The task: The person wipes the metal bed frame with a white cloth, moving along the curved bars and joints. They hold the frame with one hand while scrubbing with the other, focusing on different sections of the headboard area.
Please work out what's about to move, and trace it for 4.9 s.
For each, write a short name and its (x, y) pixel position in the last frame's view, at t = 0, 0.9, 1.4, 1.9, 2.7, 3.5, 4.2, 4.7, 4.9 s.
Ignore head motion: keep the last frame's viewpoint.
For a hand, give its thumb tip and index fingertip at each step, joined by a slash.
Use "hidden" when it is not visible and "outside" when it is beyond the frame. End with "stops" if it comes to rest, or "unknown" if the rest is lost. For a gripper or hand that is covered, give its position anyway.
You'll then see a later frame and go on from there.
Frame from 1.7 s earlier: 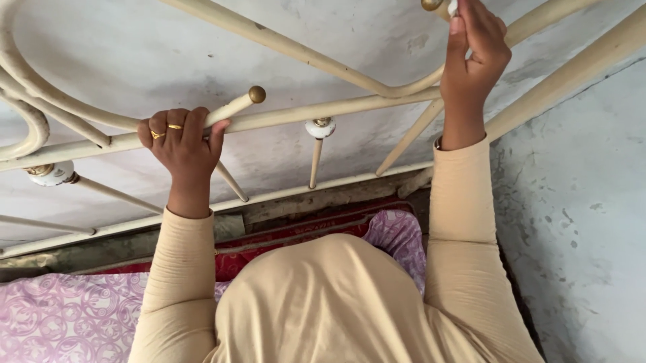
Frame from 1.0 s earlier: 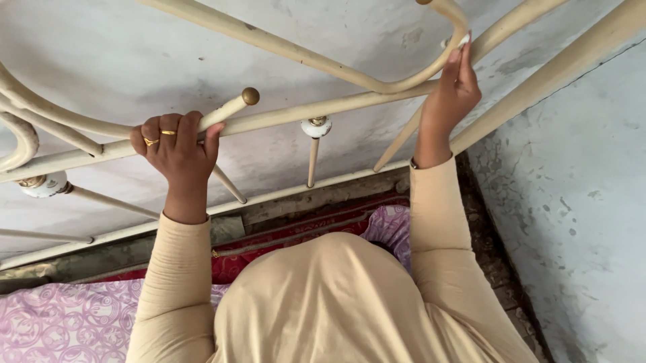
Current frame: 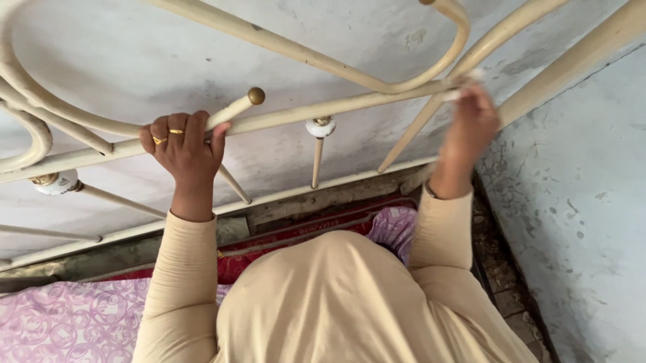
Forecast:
small white cloth: (463, 84) outside outside (445, 5) (440, 3) (466, 34) (415, 79) (449, 34) (439, 56)
right hand: (459, 89)/(467, 81) outside outside (435, 6)/(437, 2) outside/(434, 8) (461, 38)/(458, 35) (411, 96)/(415, 84) (455, 51)/(451, 35) (447, 62)/(440, 52)

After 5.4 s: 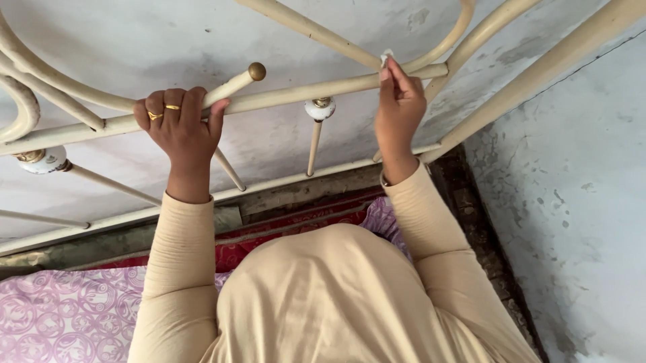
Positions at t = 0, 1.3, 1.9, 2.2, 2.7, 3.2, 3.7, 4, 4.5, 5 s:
small white cloth: (386, 58) hidden (463, 22) (464, 29) (496, 15) (514, 47) (458, 33) (444, 50) (427, 70) (392, 78)
left hand: (226, 105)/(200, 100) (233, 122)/(206, 114) (235, 125)/(207, 120) (234, 126)/(207, 119) (234, 125)/(206, 117) (233, 128)/(206, 121) (233, 125)/(206, 120) (233, 125)/(206, 119) (232, 127)/(206, 121) (231, 130)/(207, 121)
right hand: (386, 73)/(392, 58) outside outside/(454, 6) outside/(463, 27) outside (516, 50)/(509, 35) (444, 41)/(444, 45) (470, 49)/(464, 41) (430, 85)/(428, 67) (404, 86)/(392, 72)

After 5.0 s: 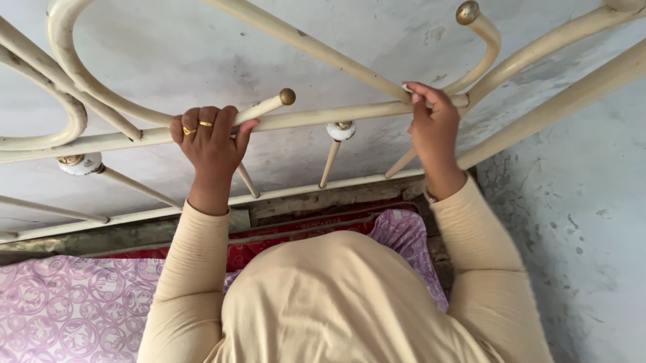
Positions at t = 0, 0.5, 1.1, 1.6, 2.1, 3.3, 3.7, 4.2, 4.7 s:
small white cloth: (408, 89) (401, 88) (405, 98) (397, 93) (348, 67) hidden hidden hidden (177, 3)
left hand: (255, 127)/(233, 117) (255, 126)/(232, 118) (256, 126)/(233, 118) (255, 126)/(233, 118) (252, 125)/(228, 117) (243, 118)/(224, 115) (240, 113)/(225, 118) (247, 119)/(221, 114) (248, 120)/(222, 112)
right hand: (419, 97)/(408, 83) (408, 102)/(408, 98) (393, 108)/(399, 83) (374, 110)/(391, 83) (332, 97)/(340, 62) (181, 16)/(167, 15) (165, 17)/(124, 15) outside/(141, 17) (188, 12)/(223, 8)

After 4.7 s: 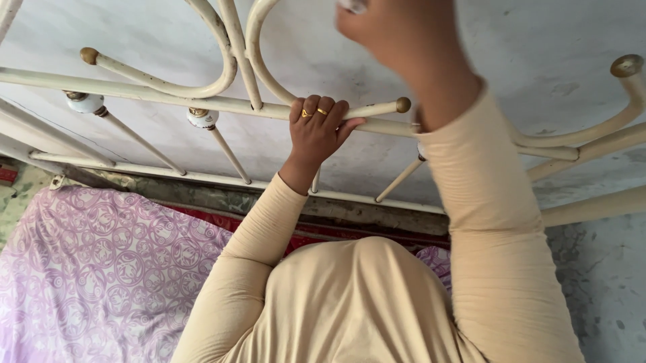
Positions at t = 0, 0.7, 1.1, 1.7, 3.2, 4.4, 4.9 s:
small white cloth: (352, 6) (440, 55) (464, 86) (492, 121) (544, 124) (495, 123) (442, 59)
right hand: (356, 15)/(391, 19) (412, 73)/(449, 77) (442, 102)/(474, 107) (472, 123)/(492, 131) (557, 115)/(540, 116) (492, 128)/(507, 110) (438, 61)/(456, 37)

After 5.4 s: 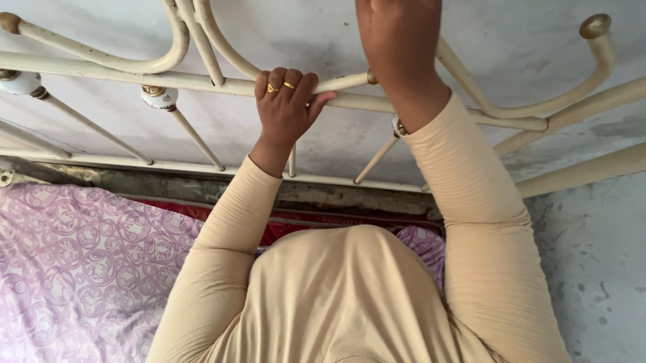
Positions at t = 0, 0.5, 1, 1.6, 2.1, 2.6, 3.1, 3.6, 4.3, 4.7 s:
small white cloth: (476, 79) (531, 125) (477, 161) (494, 123) (418, 95) hidden hidden hidden (330, 87) (359, 87)
left hand: (335, 96)/(309, 83) (337, 97)/(311, 84) (327, 108)/(317, 71) (267, 185)/(254, 166) (168, 242)/(165, 231) (142, 200)/(148, 187) (186, 63)/(160, 36) (194, 64)/(144, 32) (119, 9)/(144, 26) (117, 8)/(142, 32)
right hand: outside (548, 132)/(533, 108) (482, 166)/(484, 159) (496, 124)/(500, 121) (412, 101)/(410, 93) (444, 99)/(446, 86) (471, 122)/(473, 99) (471, 122)/(470, 101) (332, 96)/(333, 89) (364, 91)/(363, 91)

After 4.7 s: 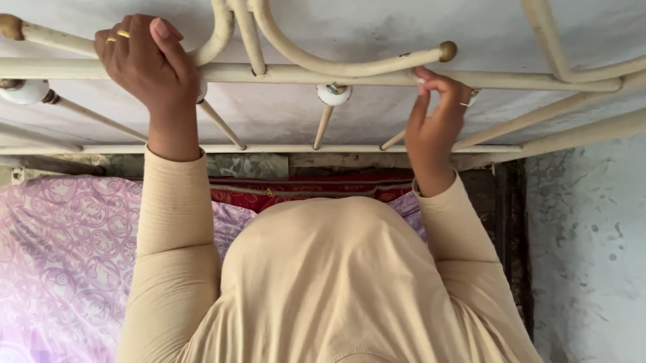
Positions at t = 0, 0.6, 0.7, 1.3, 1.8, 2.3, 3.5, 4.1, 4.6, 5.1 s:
small white cloth: (420, 82) (410, 84) (453, 79) (523, 69) hidden hidden hidden hidden (490, 73) (574, 99)
left hand: (152, 27)/(173, 42) (153, 28)/(172, 44) (153, 29)/(173, 45) (150, 23)/(170, 43) (151, 26)/(163, 44) (150, 21)/(163, 47) (152, 23)/(165, 51) (142, 19)/(158, 45) stops
right hand: (426, 87)/(424, 86) (412, 93)/(412, 99) (452, 93)/(452, 96) (534, 84)/(529, 73) (439, 64)/(432, 57) (406, 59)/(401, 48) (529, 84)/(516, 71) (536, 90)/(550, 81) (490, 89)/(496, 71) (576, 106)/(590, 95)

